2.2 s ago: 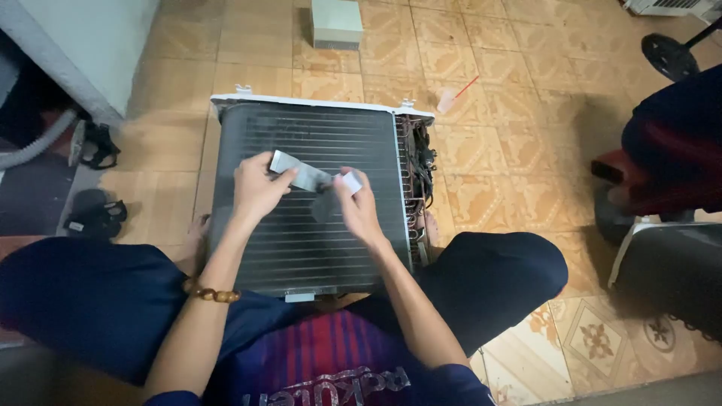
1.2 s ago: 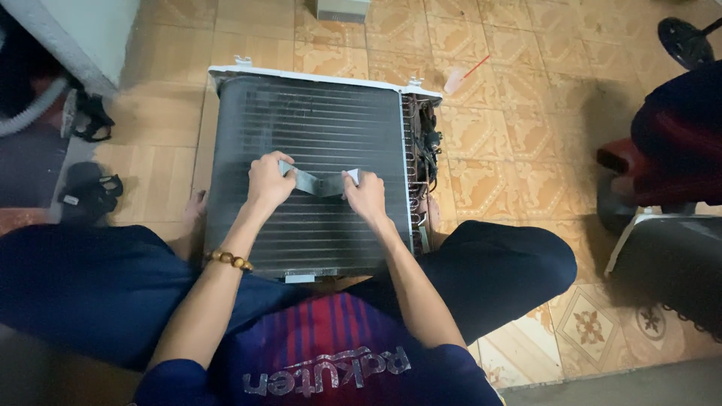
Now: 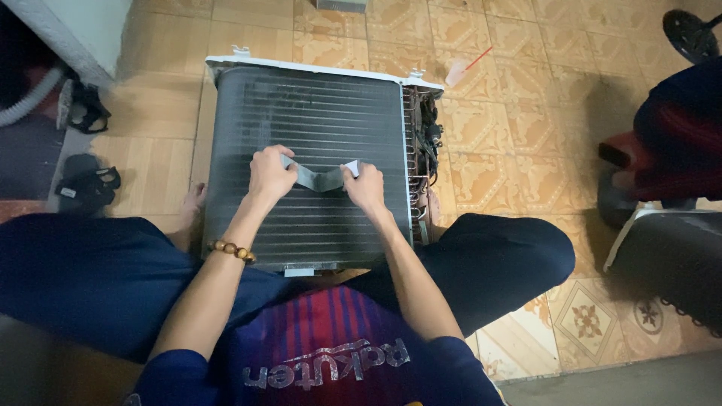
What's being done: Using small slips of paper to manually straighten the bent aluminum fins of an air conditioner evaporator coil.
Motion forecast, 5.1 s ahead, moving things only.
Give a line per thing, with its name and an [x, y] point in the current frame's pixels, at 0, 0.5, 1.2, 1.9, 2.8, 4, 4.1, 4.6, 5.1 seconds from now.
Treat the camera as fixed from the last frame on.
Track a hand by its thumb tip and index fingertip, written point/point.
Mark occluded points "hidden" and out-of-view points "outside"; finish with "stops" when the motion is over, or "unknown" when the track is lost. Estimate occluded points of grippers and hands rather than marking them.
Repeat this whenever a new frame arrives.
small silver-grey slip: [301, 174] [302, 175] [305, 176] [310, 170] [307, 165] [304, 140] [295, 160] [307, 207] [310, 205]
small silver-grey slip: [338, 176] [338, 177] [337, 176] [334, 173] [333, 173] [380, 124] [367, 151] [349, 203] [341, 207]
left hand: [292, 166]/[291, 157] [293, 166]/[292, 157] [297, 168]/[296, 156] [310, 165]/[310, 153] [311, 166]/[312, 154] [296, 138]/[296, 132] [291, 159]/[288, 150] [305, 223]/[308, 197] [306, 219]/[308, 195]
right hand: [343, 168]/[349, 181] [340, 168]/[348, 181] [341, 169]/[348, 178] [332, 168]/[340, 181] [330, 167]/[335, 179] [376, 145]/[381, 127] [372, 176]/[373, 159] [361, 202]/[366, 210] [336, 221]/[356, 201]

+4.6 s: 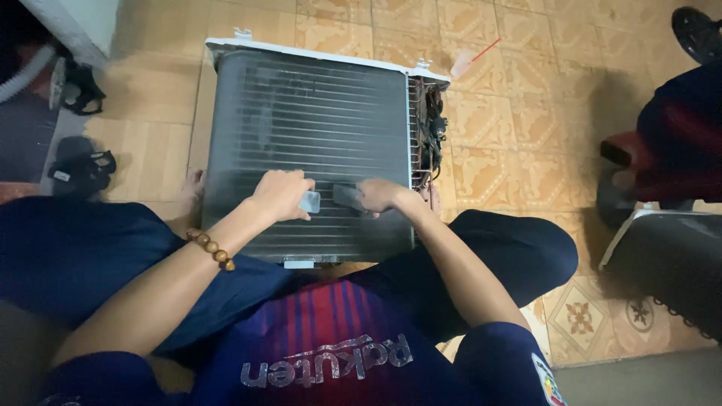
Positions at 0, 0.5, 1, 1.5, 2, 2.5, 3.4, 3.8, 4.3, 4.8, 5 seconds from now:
small silver-grey slip: [308, 202] [311, 200] [342, 165] stops
small silver-grey slip: [349, 197] [341, 201] [364, 143] [383, 146] [384, 147] [385, 148] [378, 151] [377, 152] [379, 152] [376, 146] [380, 156]
left hand: [304, 217]/[307, 190] [305, 212]/[307, 188] [314, 155]/[293, 112] [187, 218]/[181, 206] [186, 218]/[187, 226] [178, 212]/[180, 222] [178, 191]/[167, 207] [181, 190]/[167, 205] [177, 188]/[168, 206] [185, 127]/[183, 150] [330, 167]/[328, 127]
right hand: [361, 197]/[366, 204] [336, 216]/[357, 195] [338, 171]/[360, 171] [356, 170]/[370, 169] [357, 171]/[370, 170] [360, 175]/[372, 173] [360, 176]/[370, 176] [359, 178]/[370, 177] [361, 178]/[371, 177] [356, 171]/[368, 173] [351, 172]/[363, 170]

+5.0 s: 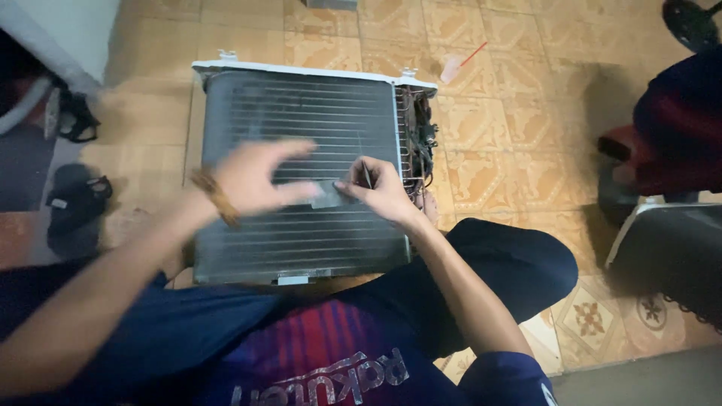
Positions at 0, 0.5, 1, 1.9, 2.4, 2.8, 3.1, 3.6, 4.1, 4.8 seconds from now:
small silver-grey slip: [323, 196] [305, 197] [297, 211] [298, 218] [302, 220] stops
small silver-grey slip: [367, 173] [343, 170] [338, 210] [332, 214] [326, 218] [325, 219] stops
left hand: [316, 187]/[312, 146] [300, 214]/[307, 180] [300, 224]/[302, 199] [302, 231]/[301, 207] [303, 231]/[304, 211] [306, 231]/[304, 213] stops
right hand: [338, 191]/[351, 187] [330, 192]/[347, 182] [335, 220]/[340, 200] [333, 225]/[331, 200] [332, 230]/[327, 209] stops

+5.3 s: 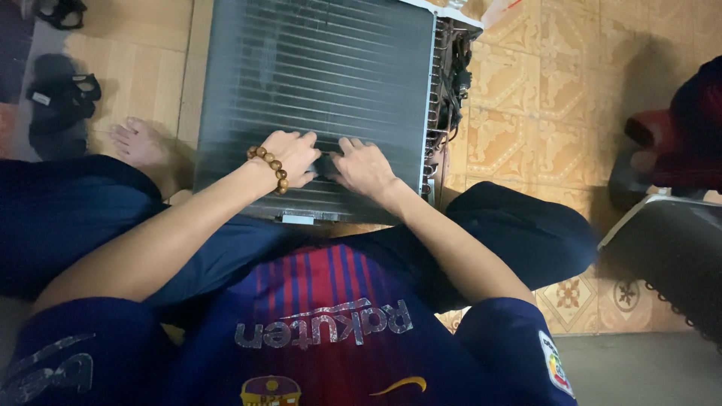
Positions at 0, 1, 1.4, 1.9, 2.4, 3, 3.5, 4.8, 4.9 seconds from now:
small silver-grey slip: [315, 167] hidden hidden [313, 143] [229, 40] hidden hidden hidden hidden
small silver-grey slip: [328, 167] hidden hidden [337, 150] [343, 153] [342, 148] stops
left hand: [312, 175]/[309, 157] [313, 175]/[311, 152] [314, 171]/[311, 149] [311, 154]/[309, 129] [242, 65]/[225, 26] [165, 118]/[126, 112] [167, 128]/[119, 107] [174, 124]/[118, 103] [174, 124]/[121, 104]
right hand: [335, 176]/[336, 155] [334, 173]/[339, 155] [337, 171]/[339, 150] [343, 161]/[345, 137] [347, 167]/[347, 139] [347, 160]/[345, 132] stops

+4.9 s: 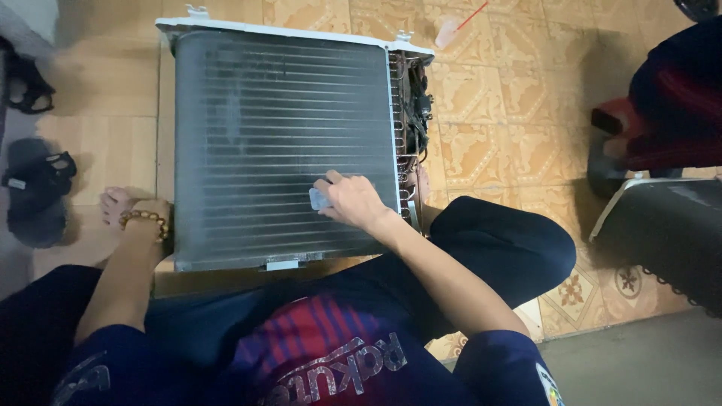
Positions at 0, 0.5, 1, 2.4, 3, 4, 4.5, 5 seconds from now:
left hand: [161, 201]/[108, 192] [148, 206]/[145, 210] [146, 205]/[130, 203] [138, 210]/[134, 214] [137, 204]/[139, 213] [129, 203]/[133, 203] [130, 224]/[125, 220] [137, 112]/[117, 95]

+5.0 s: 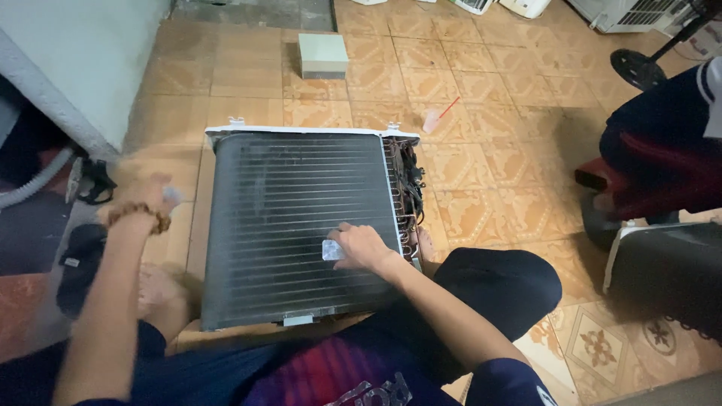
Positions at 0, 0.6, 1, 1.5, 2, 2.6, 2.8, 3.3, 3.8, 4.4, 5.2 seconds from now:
small silver-grey slip: [171, 196] [293, 256] [295, 256] [303, 255] stops
left hand: [182, 193]/[168, 181] [299, 278]/[295, 244] [297, 269]/[297, 246] [303, 265]/[303, 245] stops
right hand: [337, 264]/[333, 238] [350, 271]/[344, 244] [338, 271]/[334, 245] [329, 265]/[329, 244] stops

